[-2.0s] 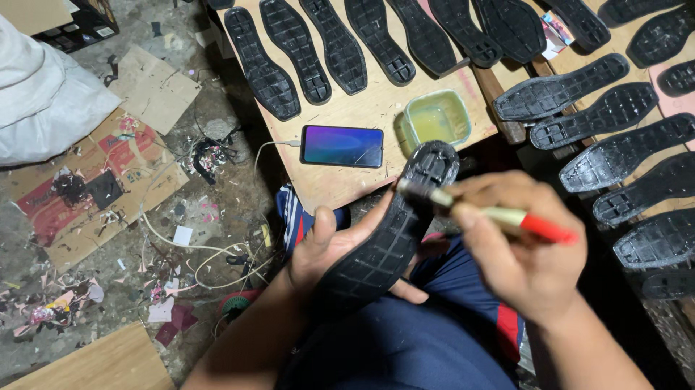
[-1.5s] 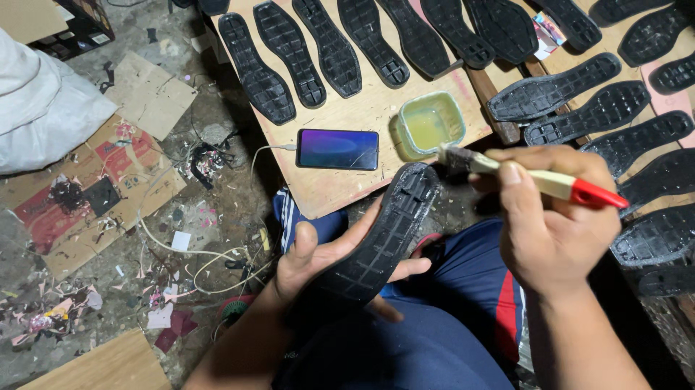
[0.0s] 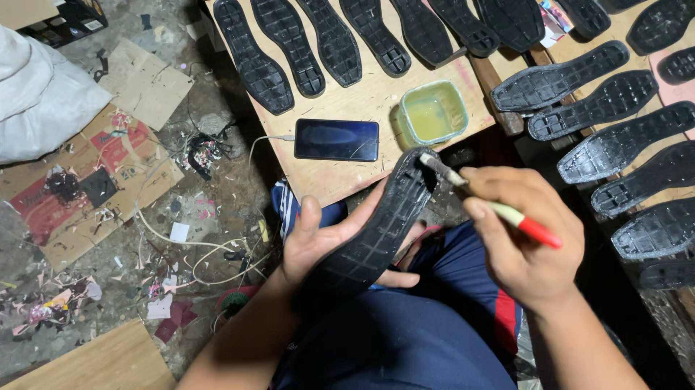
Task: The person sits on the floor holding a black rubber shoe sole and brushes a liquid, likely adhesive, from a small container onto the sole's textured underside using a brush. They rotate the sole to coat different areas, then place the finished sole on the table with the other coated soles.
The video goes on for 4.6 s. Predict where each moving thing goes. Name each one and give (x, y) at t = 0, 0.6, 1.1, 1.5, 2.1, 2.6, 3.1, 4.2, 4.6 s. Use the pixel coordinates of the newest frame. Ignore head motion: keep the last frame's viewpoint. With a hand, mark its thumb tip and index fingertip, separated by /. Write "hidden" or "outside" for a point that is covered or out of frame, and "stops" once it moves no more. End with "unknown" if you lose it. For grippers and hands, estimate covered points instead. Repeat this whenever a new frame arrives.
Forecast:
black rubber shoe sole: (379, 236) (383, 177) (347, 184) (332, 207) (348, 213) (371, 224) (374, 224) (391, 151) (396, 140)
brush with cream and red handle: (491, 202) (410, 290) (499, 135) (449, 108) (496, 143) (523, 205) (506, 200) (480, 300) (459, 298)
left hand: (302, 196)/(400, 181) (308, 132)/(393, 108) (283, 149)/(352, 115) (272, 179)/(343, 153) (279, 195)/(368, 163) (299, 216)/(387, 175) (295, 206)/(391, 171) (308, 121)/(397, 104) (319, 113)/(406, 95)
right hand: (469, 203)/(476, 188) (404, 287)/(402, 265) (488, 139)/(492, 127) (428, 113)/(435, 102) (479, 147)/(474, 144) (477, 201)/(489, 191) (469, 207)/(478, 195) (446, 286)/(447, 273) (429, 299)/(433, 279)

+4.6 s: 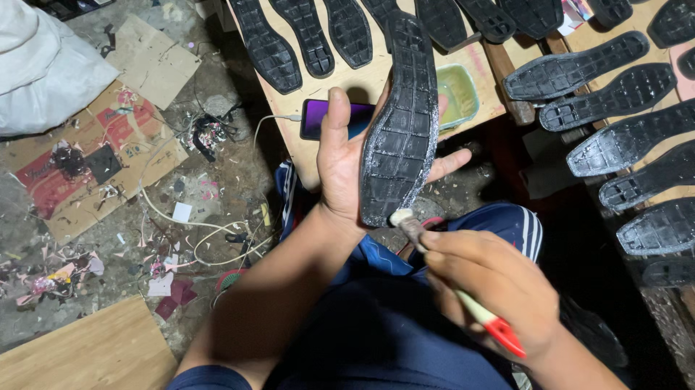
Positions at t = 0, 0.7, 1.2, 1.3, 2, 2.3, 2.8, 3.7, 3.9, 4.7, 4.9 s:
black rubber shoe sole: (404, 125) (427, 146) (434, 161) (431, 156) (395, 193) (390, 201) (367, 196) (356, 194) (368, 196) (390, 195) (398, 197)
brush with cream and red handle: (458, 285) (448, 287) (440, 244) (423, 306) (406, 285) (417, 255) (523, 161) (507, 103) (524, 129) (470, 189) (488, 154)
left hand: (326, 94)/(417, 79) (350, 109)/(443, 102) (351, 131)/(451, 126) (341, 123)/(448, 118) (315, 132)/(414, 113) (324, 134)/(431, 128) (303, 135)/(387, 112) (286, 146)/(359, 113) (309, 145)/(380, 118) (337, 155)/(409, 122) (343, 161)/(428, 132)
right hand: (428, 285)/(434, 265) (421, 277)/(420, 253) (419, 246)/(424, 221) (411, 290)/(404, 259) (406, 291)/(399, 264) (415, 265)/(407, 236) (497, 151)/(506, 132) (498, 102)/(500, 98) (523, 117)/(518, 115) (451, 184)/(463, 173) (464, 162)/(477, 145)

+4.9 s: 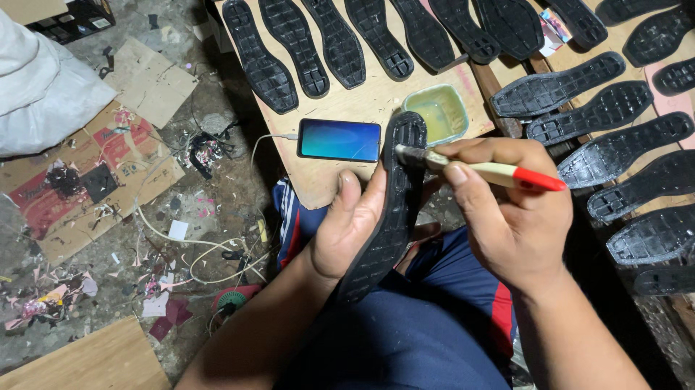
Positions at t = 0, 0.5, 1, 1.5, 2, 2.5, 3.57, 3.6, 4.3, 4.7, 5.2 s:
black rubber shoe sole: (394, 211) (386, 202) (384, 181) (385, 215) (378, 227) (367, 235) (363, 231) (362, 231) (359, 230) (369, 234) (351, 221)
brush with cream and red handle: (480, 169) (453, 196) (421, 252) (463, 206) (492, 163) (513, 170) (460, 201) (459, 201) (473, 214) (457, 197) (446, 248)
left hand: (339, 177)/(421, 147) (338, 150)/(410, 117) (317, 132)/(385, 99) (328, 153)/(419, 163) (327, 171)/(416, 163) (311, 174)/(403, 169) (310, 190)/(388, 175) (309, 192)/(385, 175) (312, 186)/(385, 177) (324, 195)/(399, 186) (293, 170)/(376, 162)
right hand: (457, 176)/(469, 160) (429, 200)/(436, 183) (393, 255)/(406, 240) (439, 210)/(453, 195) (466, 155)/(482, 144) (490, 176)/(507, 166) (437, 213)/(449, 195) (435, 213)/(447, 195) (447, 213)/(459, 200) (438, 196)/(448, 178) (422, 239)/(426, 228)

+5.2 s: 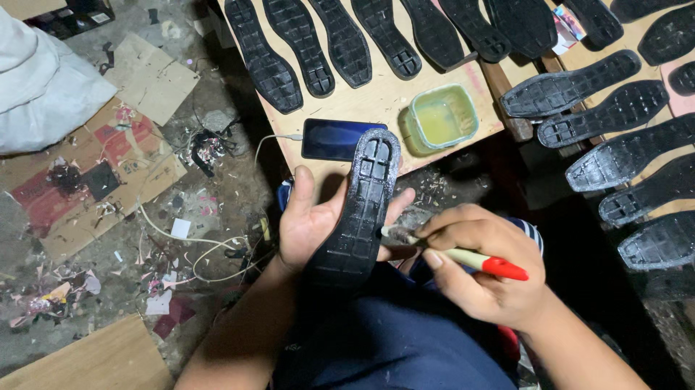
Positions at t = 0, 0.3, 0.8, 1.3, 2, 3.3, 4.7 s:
black rubber shoe sole: (356, 222) (367, 216) (390, 200) (374, 181) (407, 212) (679, 300) outside
brush with cream and red handle: (455, 253) (423, 249) (465, 184) (443, 243) (516, 261) outside (499, 234)
left hand: (297, 171)/(381, 162) (315, 161)/(394, 153) (327, 149)/(402, 141) (301, 134)/(381, 107) (365, 143)/(434, 141) (612, 301)/(605, 303) (376, 227)/(382, 236)
right hand: (430, 244)/(435, 233) (405, 252)/(410, 236) (445, 190)/(447, 174) (418, 257)/(425, 238) (506, 246)/(490, 221) outside (535, 233)/(521, 220)

